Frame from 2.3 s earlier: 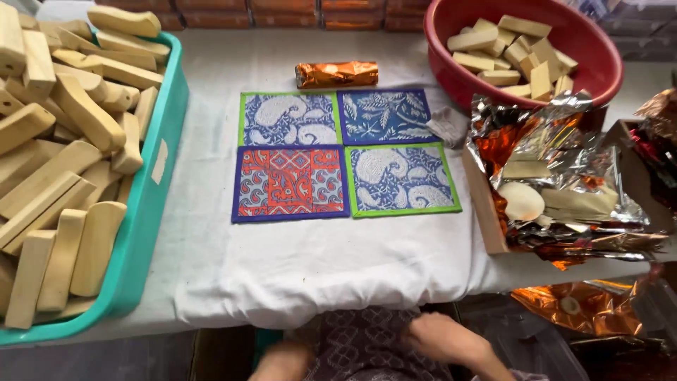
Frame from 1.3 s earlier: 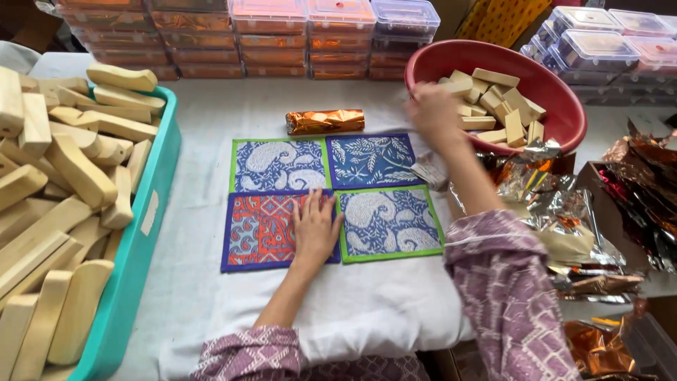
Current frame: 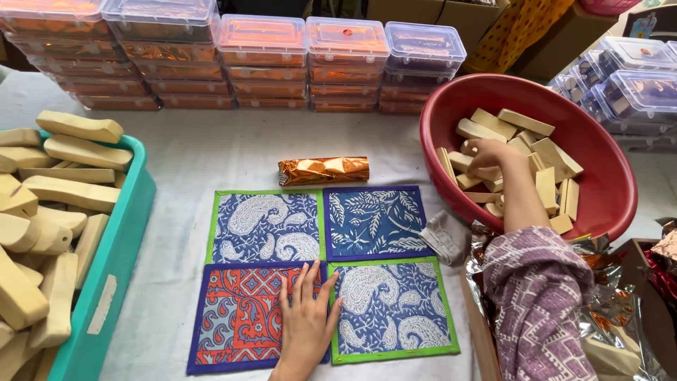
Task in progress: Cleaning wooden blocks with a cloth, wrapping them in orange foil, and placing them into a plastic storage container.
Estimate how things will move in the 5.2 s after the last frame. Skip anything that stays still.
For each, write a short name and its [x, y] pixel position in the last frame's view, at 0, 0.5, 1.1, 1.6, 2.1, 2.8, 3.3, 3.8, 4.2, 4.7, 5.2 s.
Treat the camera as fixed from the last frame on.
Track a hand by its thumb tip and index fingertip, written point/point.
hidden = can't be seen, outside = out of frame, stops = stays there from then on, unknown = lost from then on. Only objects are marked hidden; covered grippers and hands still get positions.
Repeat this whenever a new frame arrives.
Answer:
pale wooden block: hidden hidden [490, 128] [397, 130] [341, 275] [339, 277] [316, 289] [308, 302] [303, 277] [373, 314] [365, 310]
pale wooden block: hidden [479, 139] [471, 133] [369, 206] outside outside stops
white cleaning cloth: [446, 236] [446, 236] [446, 236] [446, 236] [446, 236] [413, 232] [340, 289] [335, 325] [342, 294] [375, 260] [359, 263]
left hand: [340, 300]/[333, 273] [342, 298]/[333, 272] [343, 296]/[335, 270] [338, 295]/[317, 262] [303, 274]/[280, 248] [328, 297]/[318, 278] [325, 296]/[312, 278] [326, 297]/[304, 274] [305, 282]/[283, 262] [375, 352]/[373, 323] [372, 342]/[350, 298]
right hand: [472, 176]/[466, 149] [488, 155]/[493, 128] [491, 143]/[503, 119] [393, 161]/[414, 132] [352, 248]/[367, 219] [415, 235]/[422, 216] [336, 304]/[344, 267] [331, 315]/[325, 278] [339, 290]/[338, 262] [399, 246]/[382, 236] [381, 250]/[364, 236]

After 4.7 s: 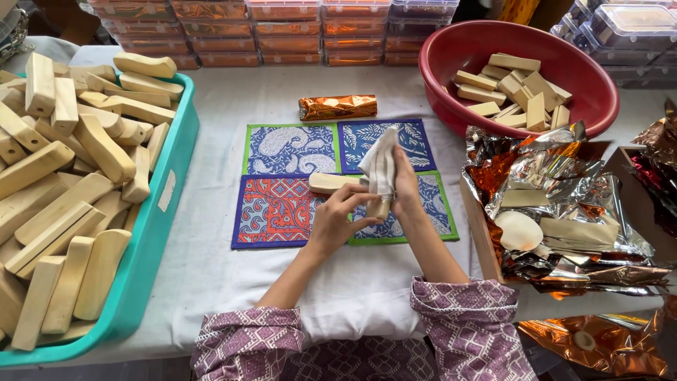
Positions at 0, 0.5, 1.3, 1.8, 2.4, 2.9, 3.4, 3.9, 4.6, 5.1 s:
pale wooden block: [379, 201] [372, 197] [353, 182] [341, 173] [356, 169] [337, 142] [336, 177] [374, 197] [321, 158] [365, 175]
white cleaning cloth: [380, 162] [366, 164] [353, 168] [349, 167] [387, 158] [345, 173] [369, 167] [380, 157] [341, 176] [384, 153]
left hand: [380, 222]/[377, 198] [378, 218]/[357, 168] [358, 199]/[316, 150] [360, 204]/[333, 153] [330, 175]/[338, 165] [343, 189]/[298, 151] [345, 192]/[328, 168] [372, 225]/[365, 206] [351, 201]/[309, 150] [340, 186]/[336, 156]
right hand: [400, 147]/[386, 145] [384, 151]/[371, 145] [361, 158]/[355, 146] [358, 162]/[348, 167] [394, 144]/[386, 142] [353, 162]/[352, 148] [380, 148]/[365, 151] [401, 149]/[382, 152] [341, 175]/[335, 166] [396, 147]/[386, 150]

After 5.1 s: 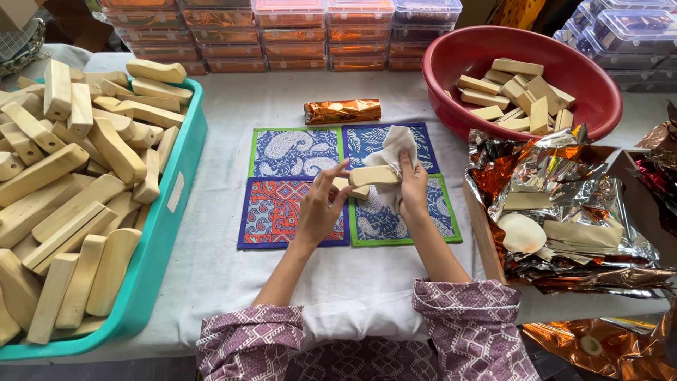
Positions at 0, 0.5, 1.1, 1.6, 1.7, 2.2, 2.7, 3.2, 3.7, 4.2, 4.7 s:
pale wooden block: [374, 176] [381, 176] [376, 182] [359, 144] [360, 147] [358, 167] stops
pale wooden block: [352, 188] [352, 188] [352, 188] [338, 186] [337, 186] [310, 157] [374, 193] [373, 193] [358, 186] [347, 180] [375, 184]
white cleaning cloth: [392, 157] [392, 165] [370, 164] [378, 151] [379, 152] [397, 150] [387, 156] [372, 165] [364, 165] [368, 170] [400, 144]
left hand: [350, 188]/[345, 158] [360, 196]/[359, 171] [382, 220]/[382, 185] [351, 198]/[328, 160] [339, 193]/[328, 172] [322, 167]/[309, 163] [379, 217]/[378, 200] [379, 214]/[361, 172] [371, 207]/[340, 161] [348, 183]/[338, 156] [378, 210]/[372, 188]
right hand: [405, 151]/[395, 154] [410, 159]/[395, 156] [397, 164]/[374, 164] [379, 160]/[377, 153] [385, 168]/[383, 151] [412, 148]/[396, 142] [400, 152]/[397, 140] [388, 157]/[385, 145] [372, 164]/[368, 150] [371, 165]/[363, 164] [406, 148]/[395, 145]

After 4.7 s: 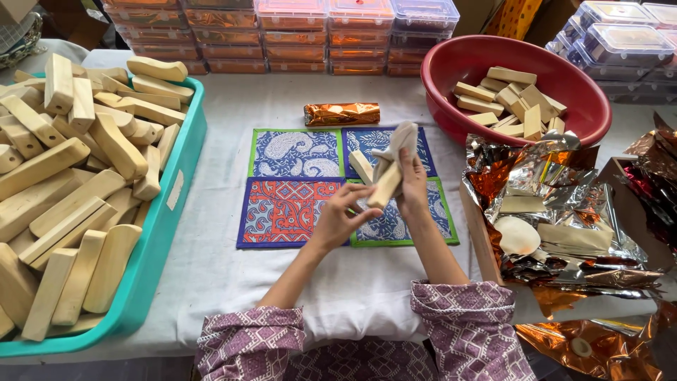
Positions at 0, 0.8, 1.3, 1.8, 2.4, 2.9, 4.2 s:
pale wooden block: [385, 184] [362, 184] [338, 166] [382, 192] [349, 178] [375, 185] [328, 181]
white cleaning cloth: [399, 146] [362, 161] [363, 172] [381, 148] [366, 167] [373, 153] [371, 166]
left hand: [377, 212]/[372, 190] [371, 213]/[352, 163] [356, 189]/[320, 148] [384, 223]/[381, 187] [355, 194]/[321, 150] [373, 209]/[362, 186] [331, 182]/[323, 162]
right hand: [405, 151]/[394, 148] [371, 163]/[359, 157] [363, 172]/[356, 168] [399, 153]/[383, 151] [368, 167]/[361, 166] [384, 157]/[376, 154] [381, 167]/[374, 156]

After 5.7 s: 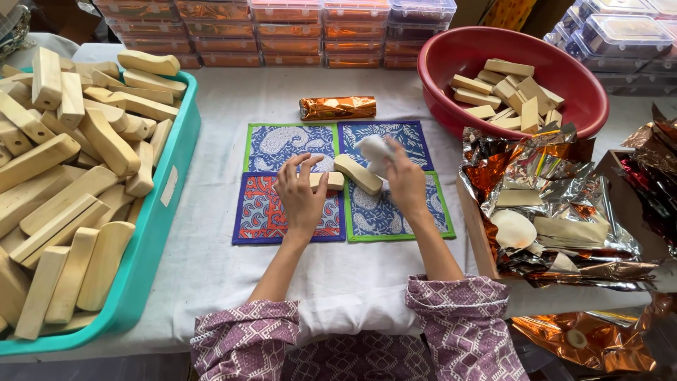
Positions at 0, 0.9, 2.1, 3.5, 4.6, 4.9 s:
pale wooden block: [358, 174] [358, 174] [346, 166] [357, 166] [355, 174] [354, 174]
pale wooden block: [323, 181] [325, 180] [322, 178] [344, 170] [351, 184] [351, 183]
white cleaning cloth: [374, 153] [457, 142] [430, 139] stops
left hand: [327, 176]/[319, 157] [328, 177]/[324, 164] [318, 190]/[314, 169] [352, 188]/[341, 152] [334, 193]/[337, 167] [334, 191]/[336, 163]
right hand: [386, 158]/[387, 139] [412, 166]/[457, 138] [345, 189]/[354, 160] [355, 177]/[365, 154] [369, 189]/[364, 165] [370, 190]/[366, 166]

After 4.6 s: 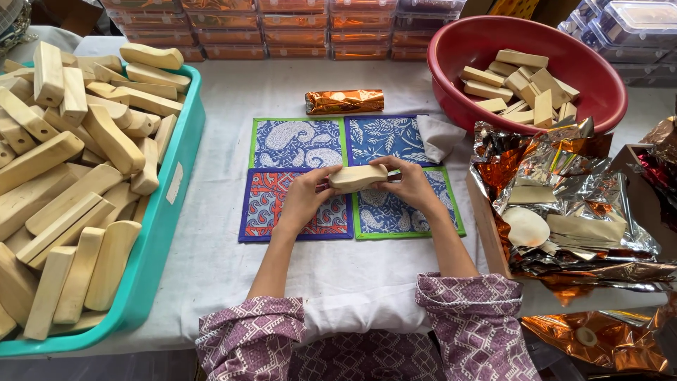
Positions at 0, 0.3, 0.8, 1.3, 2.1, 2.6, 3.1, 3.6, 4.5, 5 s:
orange foil sheet: hidden hidden hidden hidden [507, 164] [507, 164] [525, 168] [519, 69] [323, 152] [345, 172]
left hand: [338, 193]/[341, 166] [338, 191]/[340, 162] [337, 191]/[341, 163] [341, 188]/[343, 159] [341, 193]/[342, 166] [328, 166]/[325, 150] [330, 169]/[331, 157] [331, 169]/[332, 157] [322, 159]/[278, 138] [334, 172]/[325, 145]
right hand: [373, 188]/[368, 164] [375, 189]/[370, 165] [375, 188]/[371, 161] [377, 188]/[374, 162] [375, 191]/[373, 165] [497, 163]/[483, 151] [539, 145]/[538, 137] [595, 43]/[608, 11] [379, 164]/[374, 160] [390, 151]/[372, 143]

